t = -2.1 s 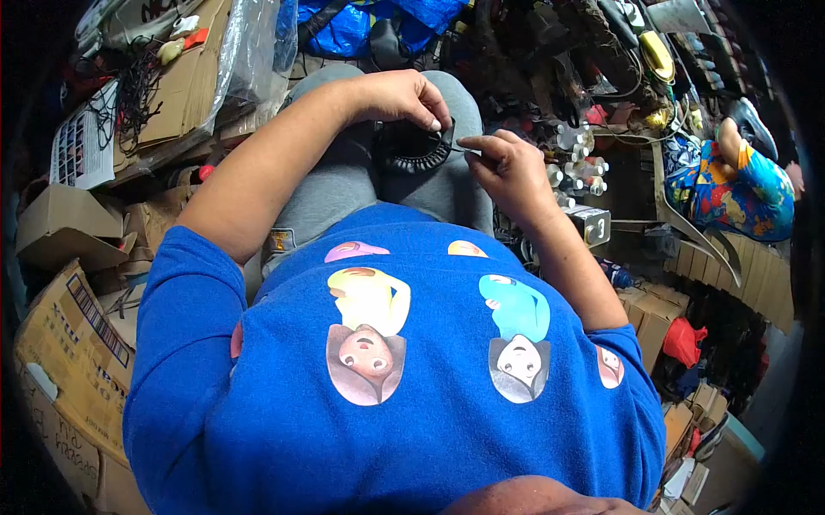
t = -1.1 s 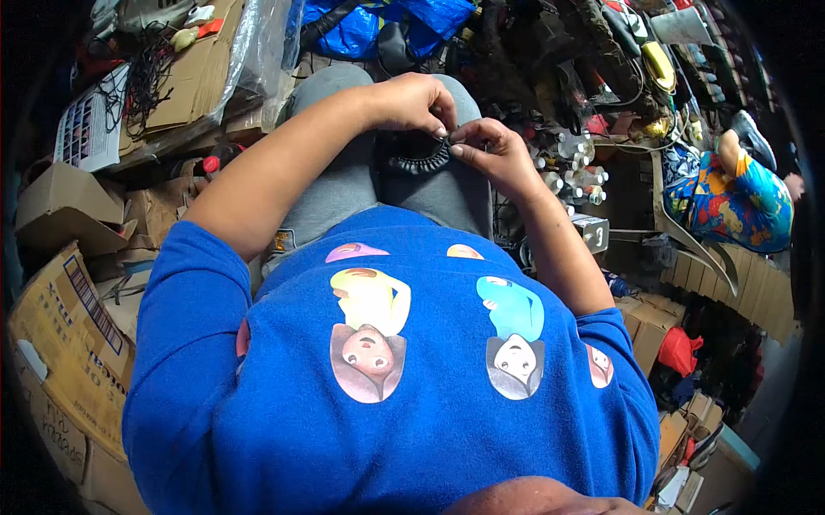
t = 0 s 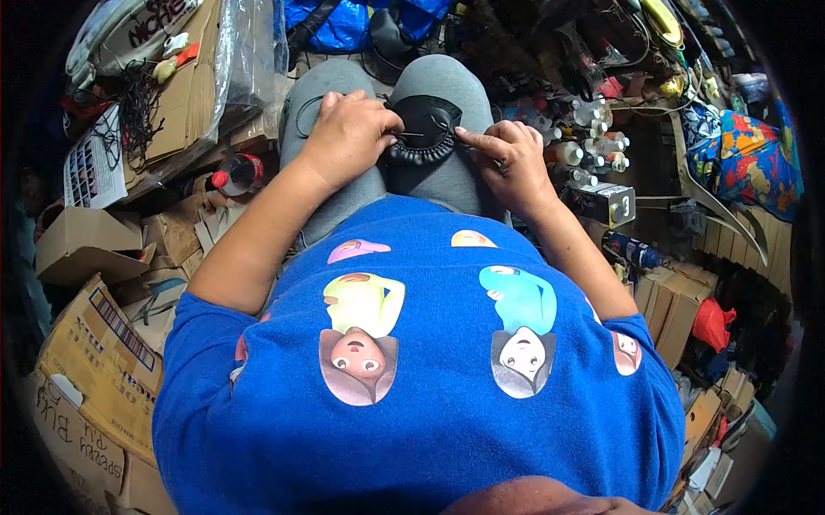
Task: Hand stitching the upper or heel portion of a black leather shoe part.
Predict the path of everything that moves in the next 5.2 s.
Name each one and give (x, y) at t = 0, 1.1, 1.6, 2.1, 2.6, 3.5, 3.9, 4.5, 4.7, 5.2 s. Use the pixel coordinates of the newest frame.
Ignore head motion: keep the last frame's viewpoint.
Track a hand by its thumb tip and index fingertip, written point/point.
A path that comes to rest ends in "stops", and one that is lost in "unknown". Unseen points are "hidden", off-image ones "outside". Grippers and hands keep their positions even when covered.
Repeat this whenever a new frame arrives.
black leather shoe part: (423, 130) (426, 134) (430, 136) (425, 132) (430, 137) (434, 132) (434, 146) (420, 127) stops
metal stitching needle: (447, 130) (446, 127) hidden hidden hidden hidden hidden (392, 128) (353, 110) (389, 63)
metal stitching needle: (411, 134) (436, 126) hidden hidden hidden (469, 132) (490, 97) hidden hidden hidden
black thread: (300, 113) (300, 113) (307, 108) (301, 108) (315, 106) (323, 100) (485, 142) (419, 134) (363, 124) (368, 125)
left hand: (386, 140)/(394, 131) (411, 128)/(425, 123) (422, 131)/(435, 125) (406, 123)/(423, 118) (426, 136)/(430, 128) (424, 121)/(425, 116) (457, 116)/(424, 118) (357, 129)/(368, 121) (341, 105)/(348, 102) (357, 30)/(374, 36)
right hand: (478, 156)/(460, 137) (482, 138)/(458, 126) (478, 143)/(455, 130) (469, 139)/(453, 123) (456, 138)/(447, 124) (483, 143)/(488, 139) (503, 98)/(503, 90) (491, 137)/(489, 135) (485, 130)/(485, 128) (486, 130)/(474, 126)

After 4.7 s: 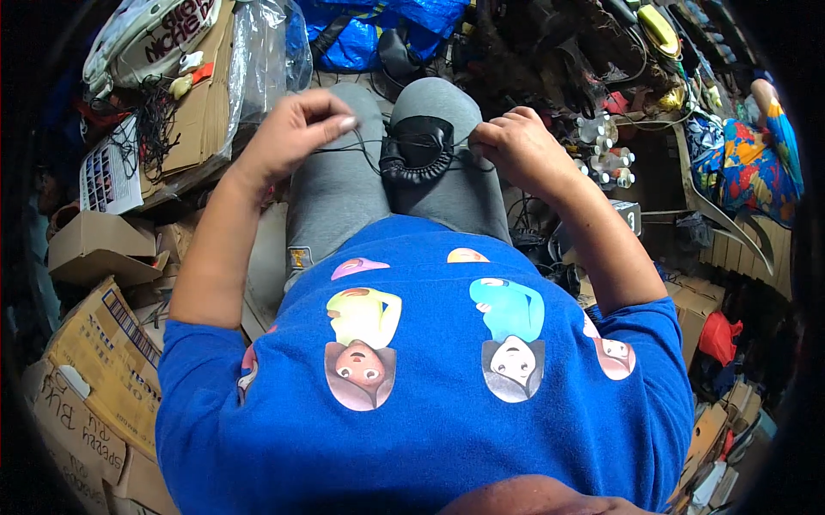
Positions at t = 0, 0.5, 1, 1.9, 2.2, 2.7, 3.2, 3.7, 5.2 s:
black leather shoe part: (419, 148) (419, 148) (427, 169) (418, 150) (418, 150) (411, 167) (412, 174) stops
metal stitching needle: (357, 133) (389, 89) hidden hidden hidden hidden hidden hidden hidden
black thread: (367, 145) (371, 147) (326, 122) (430, 142) (404, 152) (473, 164) (497, 192) (306, 123) (316, 117)
left hand: (346, 128)/(353, 125) (358, 57)/(375, 62) (460, 141)/(444, 133) (354, 166)/(350, 153) (64, 194)/(57, 184) (433, 150)/(436, 130) (436, 163)/(436, 154) (429, 173)/(441, 163) (419, 164)/(444, 158)
right hand: (485, 150)/(485, 149) (486, 150)/(474, 146) (491, 164)/(483, 161) (500, 161)/(496, 151) (652, 211)/(652, 203) (479, 148)/(473, 140) (460, 169)/(453, 158) (473, 177)/(457, 175) (464, 176)/(454, 169)

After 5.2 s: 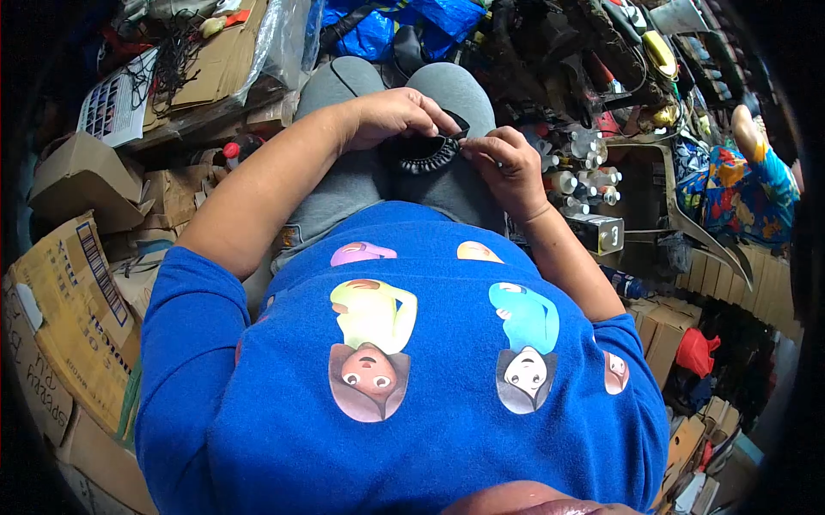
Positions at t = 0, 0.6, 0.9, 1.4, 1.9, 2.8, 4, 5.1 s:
black leather shoe part: (428, 149) (428, 150) (427, 154) (418, 153) (431, 143) (421, 137) (461, 127) (438, 138)
metal stitching needle: (455, 140) (455, 141) hidden hidden hidden hidden hidden (518, 110)
black thread: (342, 77) (343, 78) (342, 78) (326, 80) (336, 86) (425, 127) (319, 124) (493, 142)
left hand: (435, 135)/(457, 136) (447, 138)/(457, 137) (442, 144)/(457, 139) (432, 135)/(448, 124) (423, 135)/(429, 119) (311, 76)/(316, 74) (436, 162)/(443, 138) (463, 119)/(464, 110)
right hand: (474, 156)/(466, 147) (474, 159)/(466, 148) (476, 161)/(462, 152) (473, 149)/(457, 141) (470, 157)/(472, 138) (541, 154)/(530, 152) (480, 118)/(487, 132) (530, 142)/(530, 155)

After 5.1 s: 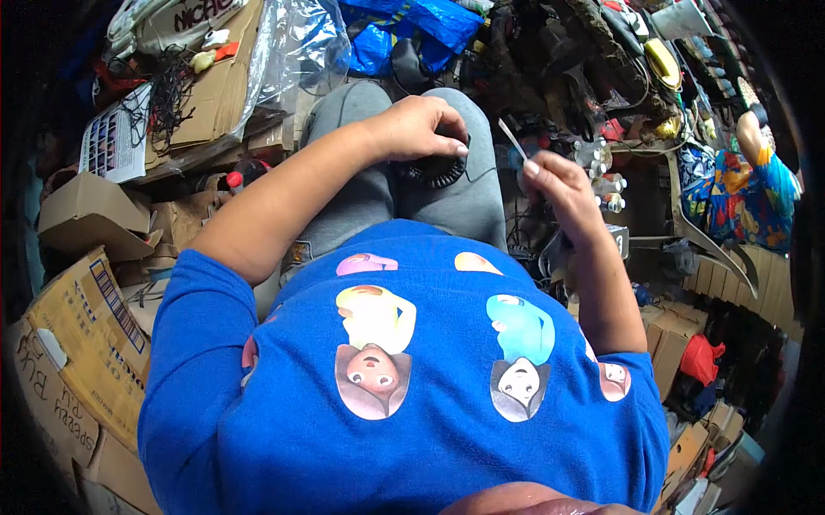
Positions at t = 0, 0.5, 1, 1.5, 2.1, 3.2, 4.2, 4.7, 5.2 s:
metal stitching needle: (512, 139) (477, 160) (487, 164) (470, 162) (473, 159) (462, 162) (461, 161) (459, 160) (452, 158)
black thread: (487, 173) (476, 178) (478, 180) (477, 183) (475, 179) (341, 108) (343, 104) (398, 101) (408, 96)
left hand: (457, 148)/(458, 138) (459, 153)/(463, 149) (458, 153)/(465, 150) (460, 154)/(467, 150) (454, 159)/(466, 154) (420, 160)/(426, 151) (422, 167)/(431, 162) (358, 75)/(371, 67) (177, 6)/outside
right hand: (524, 172)/(525, 184) (503, 175)/(490, 162) (510, 174)/(499, 166) (499, 173)/(484, 163) (493, 170)/(477, 160) (488, 183)/(468, 161) (492, 184)/(471, 166) (496, 180)/(473, 166) (487, 184)/(467, 167)

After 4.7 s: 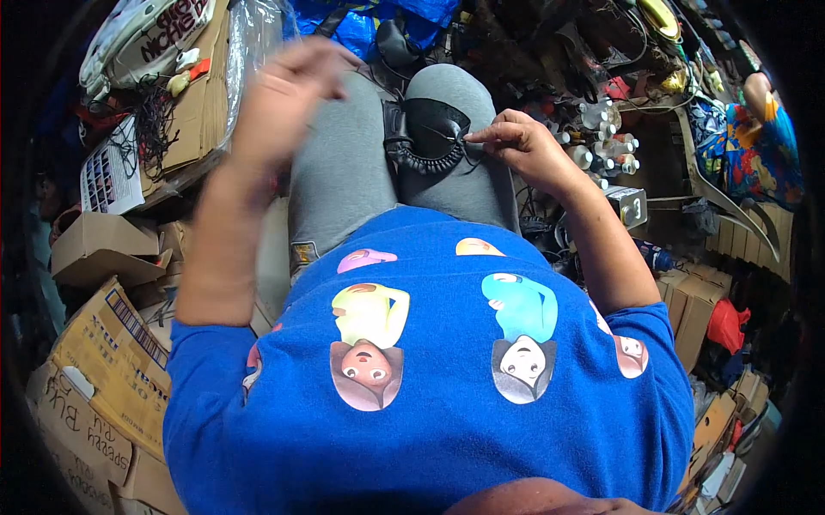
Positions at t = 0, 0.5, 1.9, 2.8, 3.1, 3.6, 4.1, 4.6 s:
metal stitching needle: hidden hidden (440, 139) hidden hidden (473, 132) (507, 107) (591, 143)
black thread: (378, 86) (384, 80) (314, 103) (324, 104) (324, 104) (335, 92) (481, 127) (336, 88)
left hand: (327, 68)/(339, 57) (131, 45)/(131, 36) (417, 144)/(429, 135) (421, 148)/(437, 136) (426, 143)/(432, 131) (417, 139)/(415, 136) (428, 138)/(434, 135) (389, 143)/(401, 140)
right hand: (497, 153)/(471, 141) (489, 158)/(464, 143) (501, 149)/(465, 138) (483, 154)/(463, 138) (469, 146)/(457, 133) (480, 138)/(480, 131) (516, 105)/(520, 101) (483, 138)/(483, 134)

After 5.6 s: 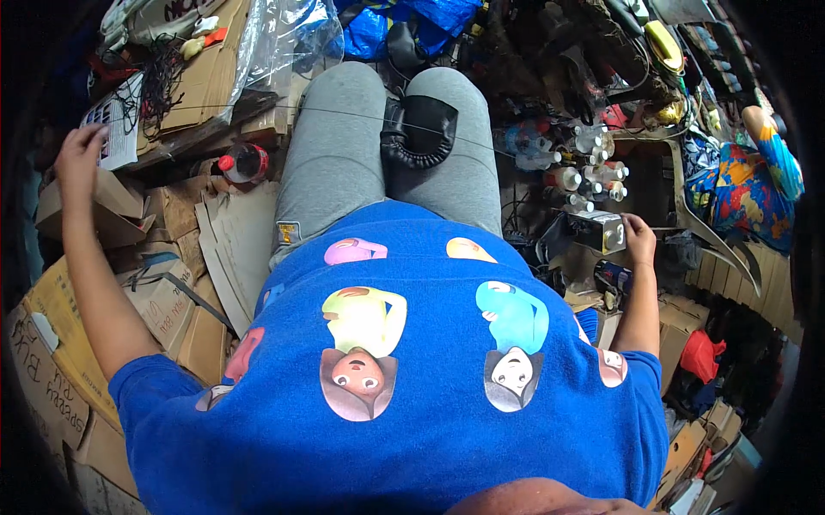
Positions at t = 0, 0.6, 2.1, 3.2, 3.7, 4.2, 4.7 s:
black leather shoe part: (420, 133) (425, 147) (418, 146) (421, 133) (424, 153) (429, 150) (421, 139)
metal stitching needle: (660, 228) (457, 134) hidden hidden hidden hidden (506, 97)
black thread: (387, 121) (490, 154) (331, 81) (463, 146) (333, 87) (471, 159) (471, 152)
left hand: (107, 124)/(103, 120) (443, 134)/(445, 128) (436, 128)/(444, 113) (297, 32)/(300, 60) (448, 127)/(444, 113) (456, 137)/(446, 126) (433, 121)/(432, 107)
right hand: (617, 211)/(616, 206) (483, 138)/(471, 128) (455, 142)/(452, 136) (555, 199)/(544, 206) (456, 148)/(461, 142) (481, 171)/(502, 186) (516, 126)/(513, 137)

